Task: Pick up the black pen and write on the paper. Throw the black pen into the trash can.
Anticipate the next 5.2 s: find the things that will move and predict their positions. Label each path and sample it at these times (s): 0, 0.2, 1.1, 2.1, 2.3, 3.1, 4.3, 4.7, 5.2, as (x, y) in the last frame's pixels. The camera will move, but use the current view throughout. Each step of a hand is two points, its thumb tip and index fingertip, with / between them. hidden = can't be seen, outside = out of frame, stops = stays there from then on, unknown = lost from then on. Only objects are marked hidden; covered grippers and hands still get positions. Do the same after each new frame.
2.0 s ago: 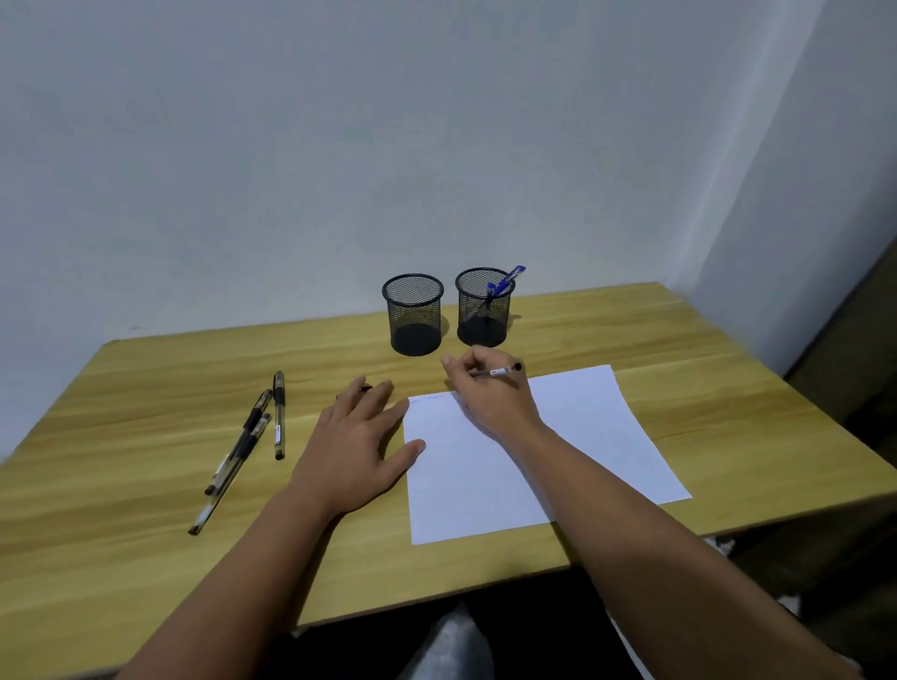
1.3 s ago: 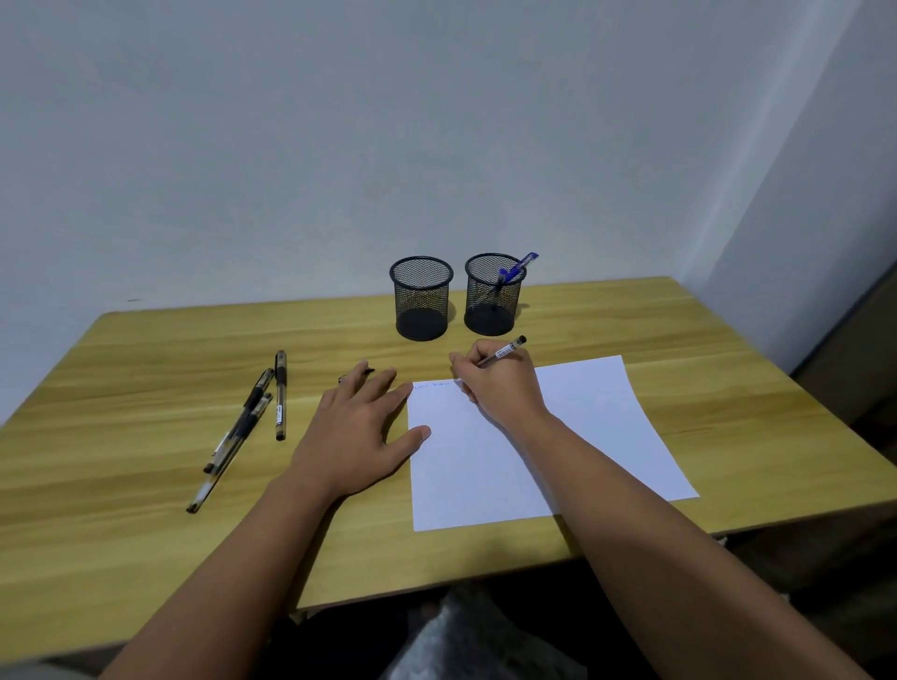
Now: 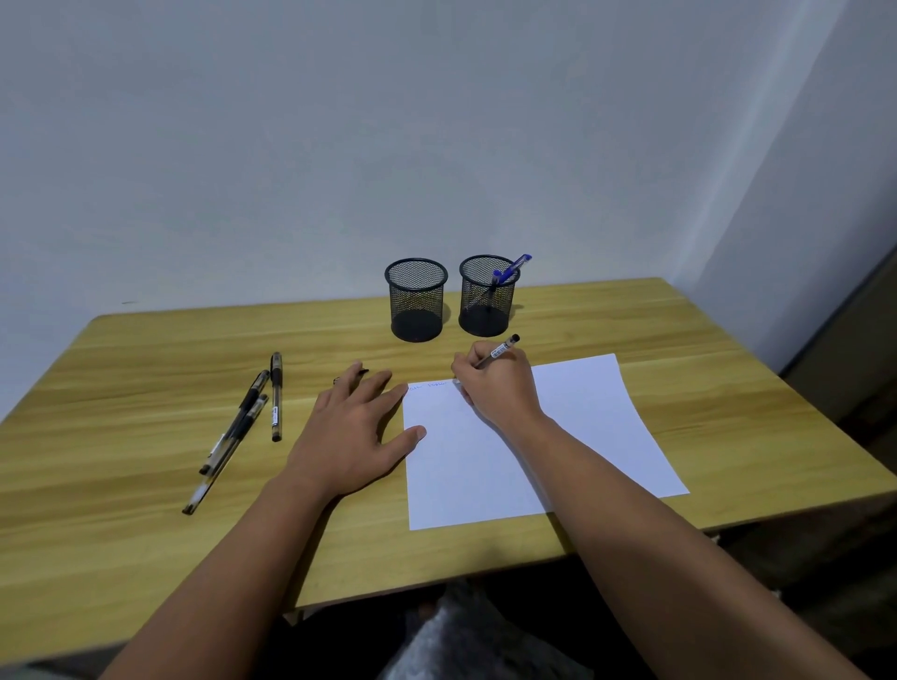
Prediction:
black gel pen: (489, 358) (491, 355) (494, 352) (523, 347) (518, 347) (507, 323) (480, 366) (542, 382) outside
pen cap: (352, 376) (352, 376) (352, 376) (352, 376) (352, 376) (355, 372) (422, 377) (520, 388) hidden
left hand: (418, 427)/(405, 382) (419, 426)/(405, 382) (419, 427)/(405, 383) (417, 426)/(405, 383) (417, 426)/(405, 383) (352, 389)/(347, 375) (405, 368)/(422, 368) (494, 367)/(496, 393) (772, 425)/(747, 386)
right hand: (458, 357)/(472, 383) (462, 356)/(474, 382) (470, 358)/(485, 378) (488, 342)/(488, 357) (485, 340)/(488, 358) (455, 314)/(473, 334) (475, 361)/(473, 368) (544, 388)/(542, 387) outside

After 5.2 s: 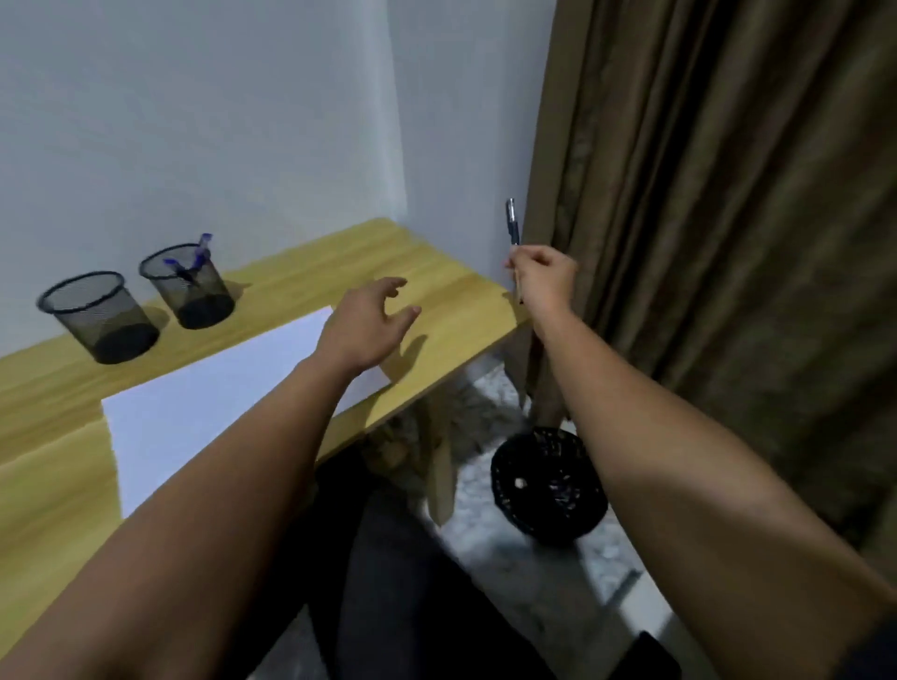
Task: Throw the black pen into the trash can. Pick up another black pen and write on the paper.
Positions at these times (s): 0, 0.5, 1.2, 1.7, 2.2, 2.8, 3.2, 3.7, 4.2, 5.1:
black gel pen: (514, 250) (571, 417) hidden hidden hidden hidden hidden hidden hidden hidden
black gel pen: outside outside outside outside outside outside (13, 366) (86, 303) (198, 238) (231, 329)
pen cap: hidden hidden hidden hidden hidden hidden hidden (20, 351) (0, 401) hidden
left hand: (419, 306)/(406, 284) (497, 314)/(482, 301) (475, 325)/(452, 323) (152, 334)/(141, 321) outside outside outside (28, 358)/(49, 375) outside/(16, 419) (136, 430)/(124, 394)
right hand: (513, 258)/(508, 263) (574, 416)/(578, 422) (581, 313)/(573, 320) (288, 268)/(294, 284) outside outside (38, 360)/(42, 362) (57, 302)/(52, 326) (179, 238)/(172, 258) (181, 331)/(195, 350)

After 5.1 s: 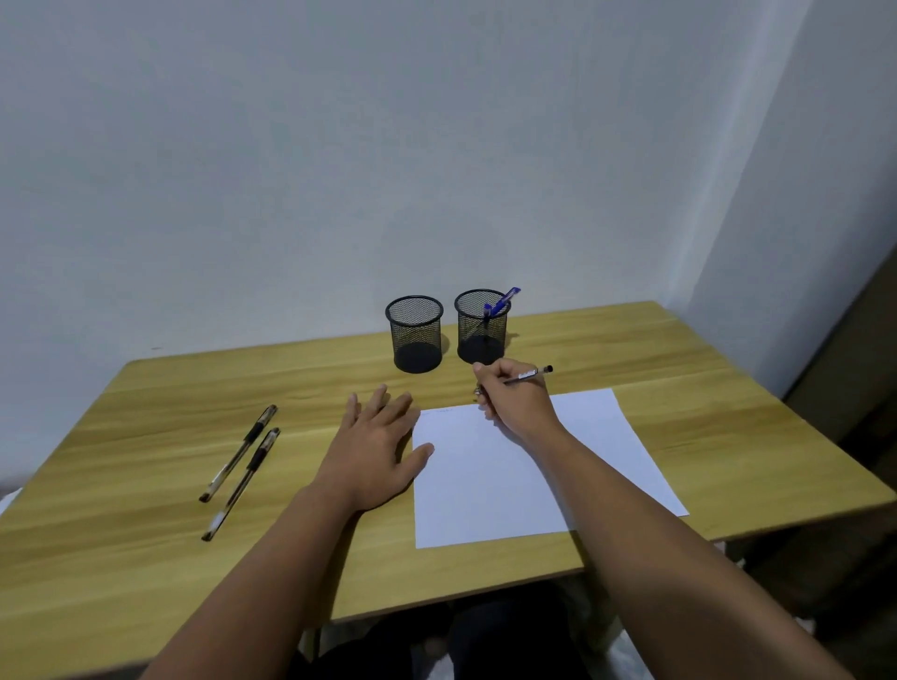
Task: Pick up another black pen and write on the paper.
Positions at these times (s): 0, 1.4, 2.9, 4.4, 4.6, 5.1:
black gel pen: (514, 380) (507, 384) (509, 384) (531, 361) (522, 351) (468, 358)
pen cap: hidden hidden hidden hidden (367, 418) (368, 395)
left hand: (428, 445)/(418, 405) (423, 446)/(413, 408) (422, 445)/(412, 408) (418, 440)/(414, 405) (370, 424)/(362, 400) (366, 394)/(371, 394)
right hand: (476, 368)/(483, 390) (467, 386)/(484, 409) (483, 385)/(499, 409) (489, 345)/(500, 375) (489, 328)/(490, 350) (463, 352)/(457, 358)

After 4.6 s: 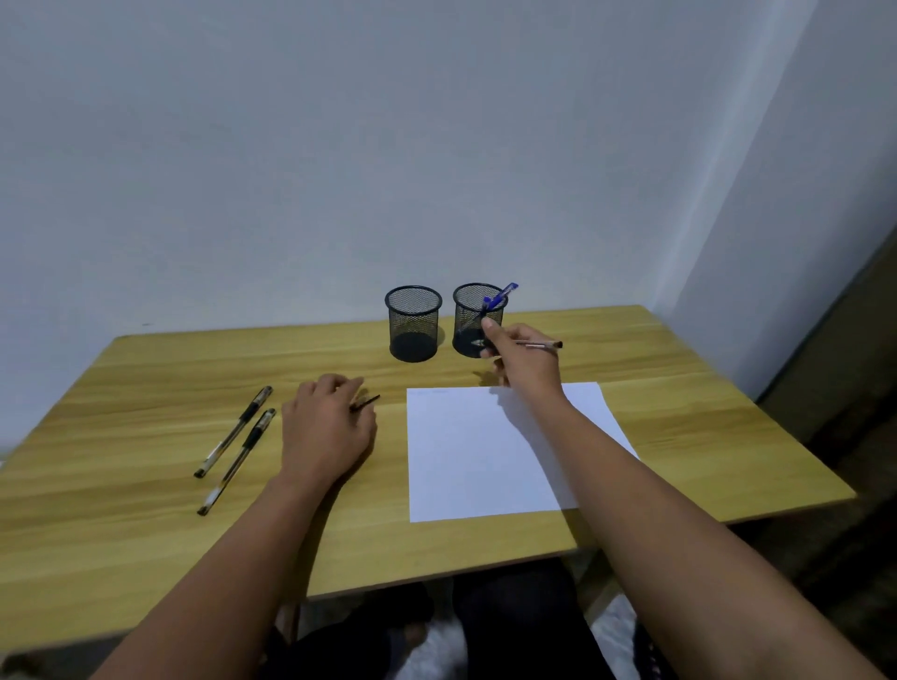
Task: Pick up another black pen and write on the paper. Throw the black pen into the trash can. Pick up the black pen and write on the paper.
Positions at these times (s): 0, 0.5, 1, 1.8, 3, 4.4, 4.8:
black gel pen: (519, 344) (467, 348) (461, 343) (484, 344) (857, 609) hidden hidden
pen cap: (364, 402) (368, 380) (395, 348) (440, 341) hidden hidden hidden
left hand: (367, 408)/(360, 385) (365, 379)/(370, 378) (384, 348)/(393, 349) (435, 342)/(439, 335) (802, 459)/(761, 444) (494, 349)/(476, 340) (239, 404)/(236, 398)
right hand: (488, 321)/(489, 341) (463, 341)/(457, 348) (469, 339)/(468, 345) (488, 347)/(488, 345) (863, 624)/(853, 622) (606, 340)/(601, 352) (322, 385)/(330, 392)

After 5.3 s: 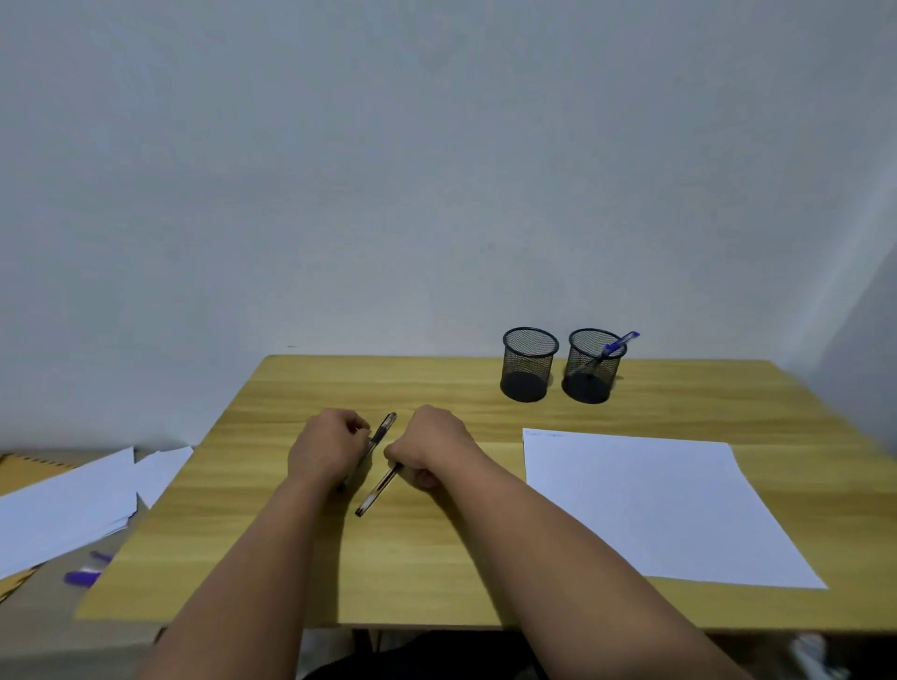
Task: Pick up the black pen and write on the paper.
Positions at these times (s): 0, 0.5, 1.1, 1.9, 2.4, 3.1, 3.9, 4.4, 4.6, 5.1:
black gel pen: (388, 478) (436, 441) (540, 366) (591, 352) (714, 370) (587, 457) (634, 419) (623, 429) (621, 431) (613, 432)
pen cap: hidden hidden (493, 375) (555, 371) (467, 402) (463, 419) (458, 438) stops
left hand: (360, 432)/(369, 433) (380, 404)/(379, 385) (484, 381)/(487, 383) (551, 372)/(540, 394) (467, 410)/(461, 423) (495, 446)/(490, 427) (537, 484)/(516, 448) (534, 484)/(515, 450) (536, 485)/(517, 446) (533, 484)/(515, 442)
right hand: (394, 456)/(409, 456) (432, 424)/(443, 430) (541, 354)/(529, 368) (573, 352)/(565, 362) (696, 370)/(682, 370) (582, 458)/(581, 440) (608, 401)/(601, 415) (580, 412)/(595, 443) (583, 420)/(596, 447) (575, 424)/(588, 449)

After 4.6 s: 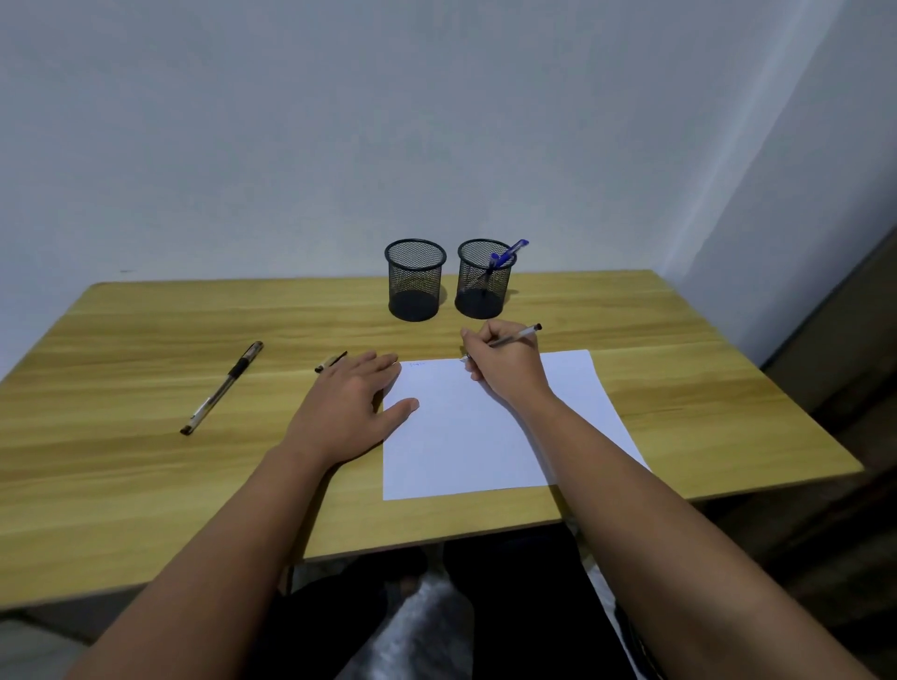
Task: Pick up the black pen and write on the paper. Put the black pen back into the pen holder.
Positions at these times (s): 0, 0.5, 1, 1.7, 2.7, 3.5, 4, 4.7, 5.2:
black gel pen: (503, 342) (496, 343) (499, 341) (498, 342) (500, 340) (532, 330) (519, 298) (440, 344) (432, 346)
pen cap: (331, 362) (331, 362) (331, 362) (331, 362) (331, 362) (331, 362) (337, 355) (346, 344) (382, 346)
left hand: (412, 403)/(399, 366) (410, 403)/(396, 362) (410, 403)/(396, 364) (410, 403)/(396, 366) (410, 403)/(397, 368) (410, 403)/(397, 367) (346, 361)/(336, 343) (344, 343)/(356, 341) (372, 344)/(383, 342)
right hand: (467, 334)/(480, 360) (460, 338)/(473, 363) (461, 339)/(475, 363) (467, 341)/(478, 363) (474, 341)/(496, 359) (490, 312)/(503, 344) (520, 270)/(504, 293) (442, 351)/(438, 344) (433, 351)/(429, 347)

